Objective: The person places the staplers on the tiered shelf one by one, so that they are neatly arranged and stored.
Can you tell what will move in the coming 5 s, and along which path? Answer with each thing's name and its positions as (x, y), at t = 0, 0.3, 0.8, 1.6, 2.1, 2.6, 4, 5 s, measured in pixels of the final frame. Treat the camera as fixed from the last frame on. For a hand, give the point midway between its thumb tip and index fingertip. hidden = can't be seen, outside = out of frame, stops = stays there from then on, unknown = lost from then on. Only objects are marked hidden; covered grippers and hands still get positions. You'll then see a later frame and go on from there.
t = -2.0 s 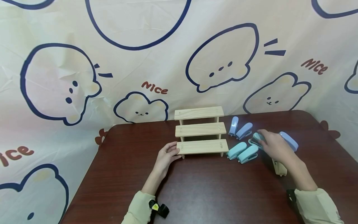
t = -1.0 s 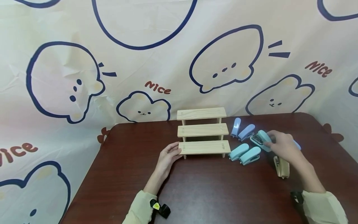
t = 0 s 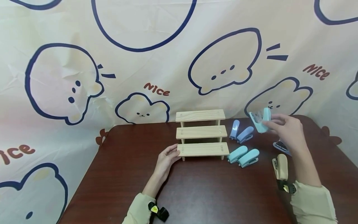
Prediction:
light teal stapler: (261, 121) (257, 117) (250, 111) (238, 106) (230, 108) (221, 106) stops
right hand: (262, 119) (259, 114) (252, 107) (239, 104) (229, 107) (220, 104) (215, 108) (233, 123)

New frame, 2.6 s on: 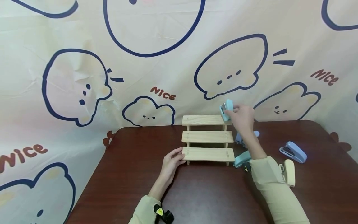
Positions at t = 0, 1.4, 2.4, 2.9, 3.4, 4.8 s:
right hand: (225, 108) (220, 111) (238, 127) (244, 133) (249, 140) (253, 149)

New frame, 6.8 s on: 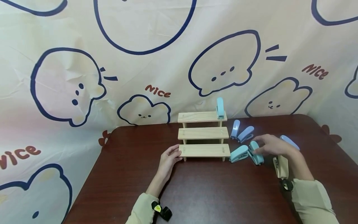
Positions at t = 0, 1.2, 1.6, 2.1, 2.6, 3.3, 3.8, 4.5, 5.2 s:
light teal stapler: (256, 153) (257, 147) (258, 142) (258, 138) (258, 134) (259, 124) (260, 122) (256, 115) (253, 111)
right hand: (248, 149) (252, 141) (253, 135) (256, 131) (256, 127) (259, 116) (261, 113) (257, 108) (254, 102)

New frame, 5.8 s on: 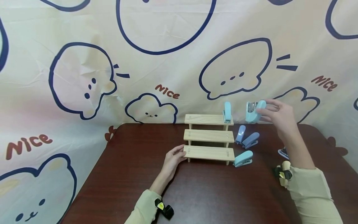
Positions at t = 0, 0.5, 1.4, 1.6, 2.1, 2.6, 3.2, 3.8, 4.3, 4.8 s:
light teal stapler: (255, 113) (249, 110) (233, 110) (229, 109) (220, 110) (213, 110) (209, 111) stops
right hand: (256, 104) (250, 102) (233, 101) (229, 101) (219, 102) (211, 104) (205, 105) (205, 107) (203, 110) (213, 108)

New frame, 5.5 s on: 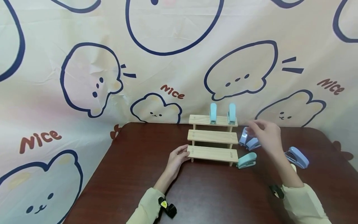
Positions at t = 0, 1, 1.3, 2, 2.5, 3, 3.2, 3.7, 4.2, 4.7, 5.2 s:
right hand: (245, 122) (256, 137) (256, 138) (254, 143) (248, 150) (248, 151) (248, 149) (246, 149) (247, 149) (247, 150) (246, 152)

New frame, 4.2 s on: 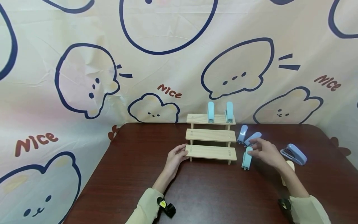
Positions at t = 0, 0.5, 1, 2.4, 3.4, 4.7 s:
light teal stapler: (247, 159) (247, 157) (248, 156) (249, 155) (254, 144) (254, 128)
right hand: (245, 147) (245, 148) (244, 150) (245, 151) (255, 140) (254, 123)

